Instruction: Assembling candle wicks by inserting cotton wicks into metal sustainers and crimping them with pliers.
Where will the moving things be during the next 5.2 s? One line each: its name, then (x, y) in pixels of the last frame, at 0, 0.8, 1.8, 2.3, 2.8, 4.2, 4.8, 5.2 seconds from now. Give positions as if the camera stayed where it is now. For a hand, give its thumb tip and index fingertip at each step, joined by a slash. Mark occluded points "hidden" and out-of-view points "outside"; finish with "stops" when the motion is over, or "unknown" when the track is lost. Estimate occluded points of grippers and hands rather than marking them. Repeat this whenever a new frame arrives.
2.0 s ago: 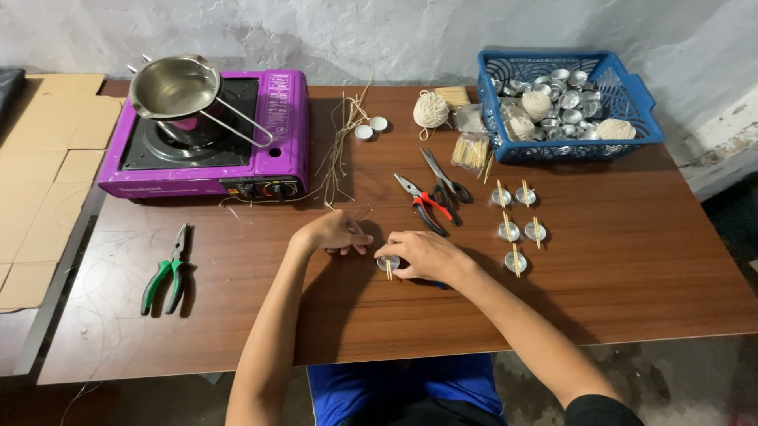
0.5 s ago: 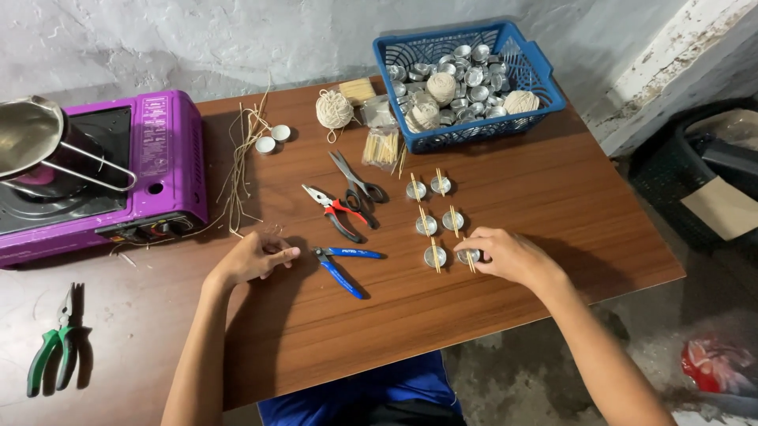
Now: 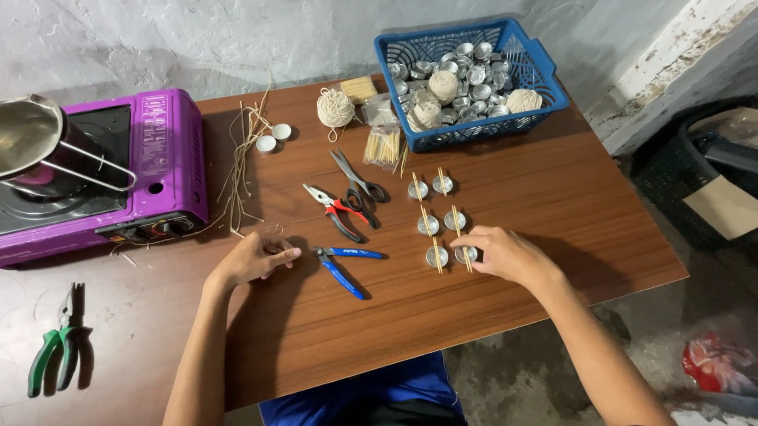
tealight cup with wooden wick holder: (465, 253) (410, 286) stops
empty aluminum tealight cup: hidden hidden hidden (426, 89) (297, 263) (255, 310) stops
thin copper wire: (280, 235) hidden hidden hidden hidden (264, 243) stops
left hand: (297, 255)/(294, 259) (305, 229)/(300, 241) (309, 295)/(293, 302) (301, 289)/(289, 295) (223, 240)/(219, 228) (266, 250)/(265, 246) (264, 250)/(263, 245) (257, 246)/(255, 241)
right hand: (475, 268)/(456, 248) (495, 189)/(492, 171) (432, 105)/(439, 106) (426, 100)/(433, 79) (307, 273)/(303, 250) (269, 245)/(271, 234) (270, 245)/(271, 234) (268, 255)/(271, 232)

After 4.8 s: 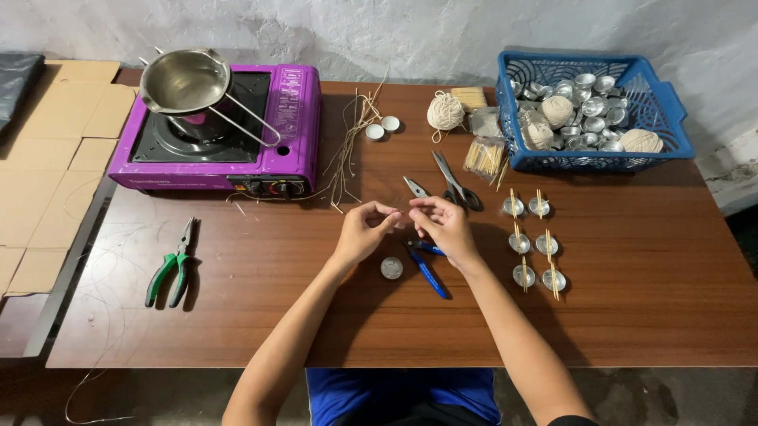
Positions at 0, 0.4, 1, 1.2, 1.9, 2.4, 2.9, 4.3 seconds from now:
blue-handled wire cutters: (423, 260) (423, 260) (423, 260) (421, 257) (430, 242) (410, 234) stops
thin copper wire: (404, 212) (400, 213) (387, 207) stops
left hand: (402, 217)/(398, 212) (397, 211)/(393, 207) (387, 204)/(386, 198) (383, 200)/(382, 195) stops
right hand: (411, 213)/(411, 203) (407, 221)/(411, 201) (411, 247)/(422, 221) (421, 283)/(436, 247) (431, 259)/(428, 237) (417, 246)/(409, 234) (414, 246)/(408, 235) (411, 241)/(409, 235)

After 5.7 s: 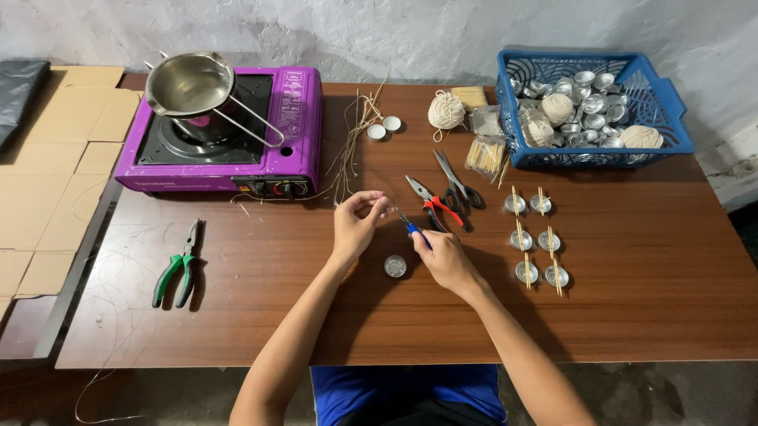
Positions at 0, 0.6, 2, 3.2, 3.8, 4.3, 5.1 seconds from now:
left hand: (386, 198)/(385, 194) (381, 199)/(382, 194) (382, 196)/(379, 188) (367, 203)/(355, 189) (385, 206)/(386, 201) stops
right hand: (411, 231)/(416, 250) (411, 229)/(415, 249) (391, 217)/(397, 209) (406, 229)/(416, 211) (460, 174)/(461, 165) (478, 168)/(475, 169) (474, 169)/(475, 172)

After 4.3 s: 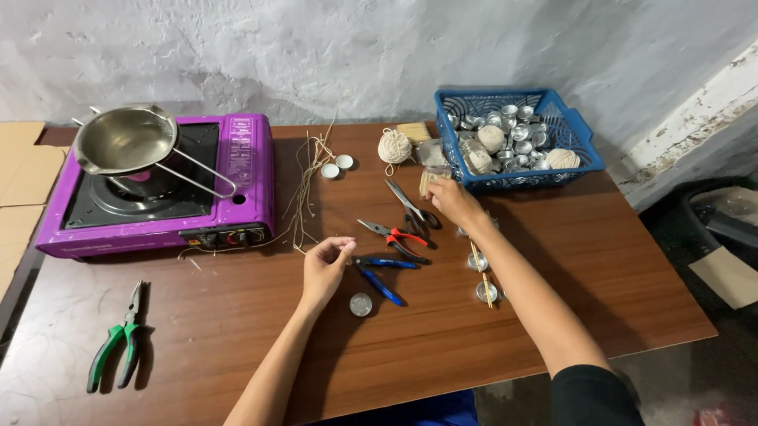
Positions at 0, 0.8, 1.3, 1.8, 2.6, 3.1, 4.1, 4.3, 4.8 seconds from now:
thin copper wire: (355, 243) (354, 243) (353, 243) (354, 244) (353, 243) (353, 242) (356, 244) (359, 243) (372, 253)
left hand: (354, 244)/(353, 239) (354, 244)/(352, 241) (354, 243)/(353, 240) (355, 244)/(355, 241) (354, 243)/(353, 240) (354, 243)/(353, 240) (356, 244)/(355, 241) (359, 246)/(358, 241) (379, 257)/(375, 247)
right hand: (433, 197)/(430, 198) (429, 198)/(430, 200) (429, 200)/(428, 198) (432, 198)/(430, 198) (425, 198)/(431, 195) (426, 194)/(430, 195) (416, 198)/(420, 195) (412, 194)/(416, 192) (377, 238)/(374, 236)

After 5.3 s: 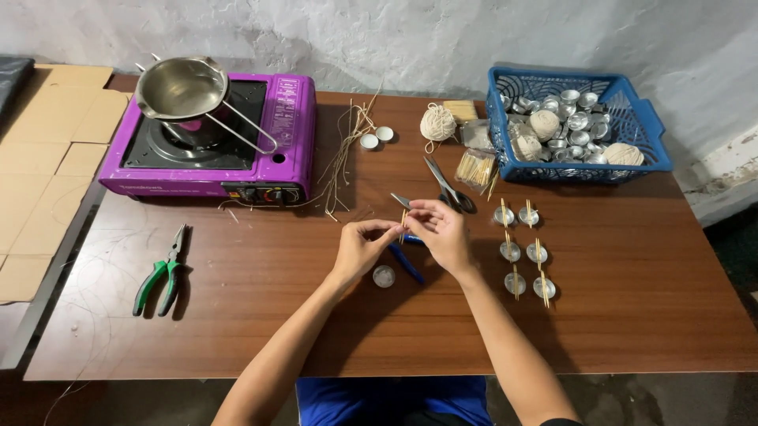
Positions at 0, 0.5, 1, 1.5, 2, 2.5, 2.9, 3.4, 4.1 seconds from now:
right hand: (405, 220)/(411, 203) (401, 226)/(398, 225) stops

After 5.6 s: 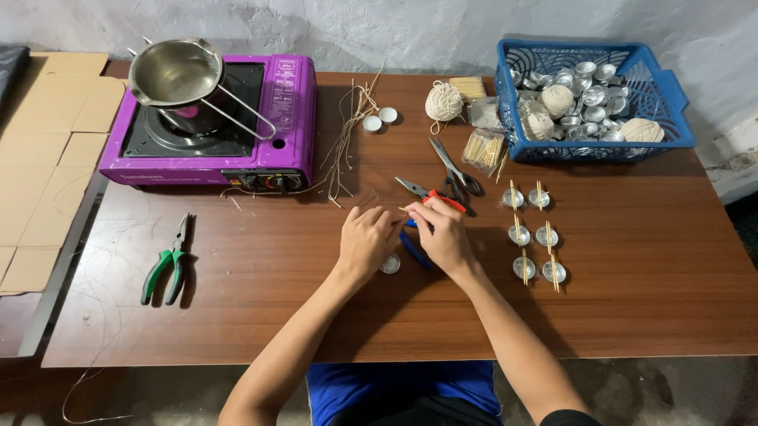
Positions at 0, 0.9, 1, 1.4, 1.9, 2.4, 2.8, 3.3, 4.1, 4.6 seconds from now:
left hand: (401, 221)/(395, 220) (383, 220)/(381, 221) (383, 218)/(379, 220) (399, 213)/(397, 212) (400, 215)/(402, 213) stops
right hand: (410, 211)/(404, 208) (403, 225)/(401, 225) (402, 223)/(401, 223) (404, 216)/(403, 214) (407, 212)/(406, 208) (409, 213)/(408, 208) (408, 216)/(406, 209) (409, 212)/(406, 208) (405, 217)/(399, 215) (405, 214)/(399, 209)

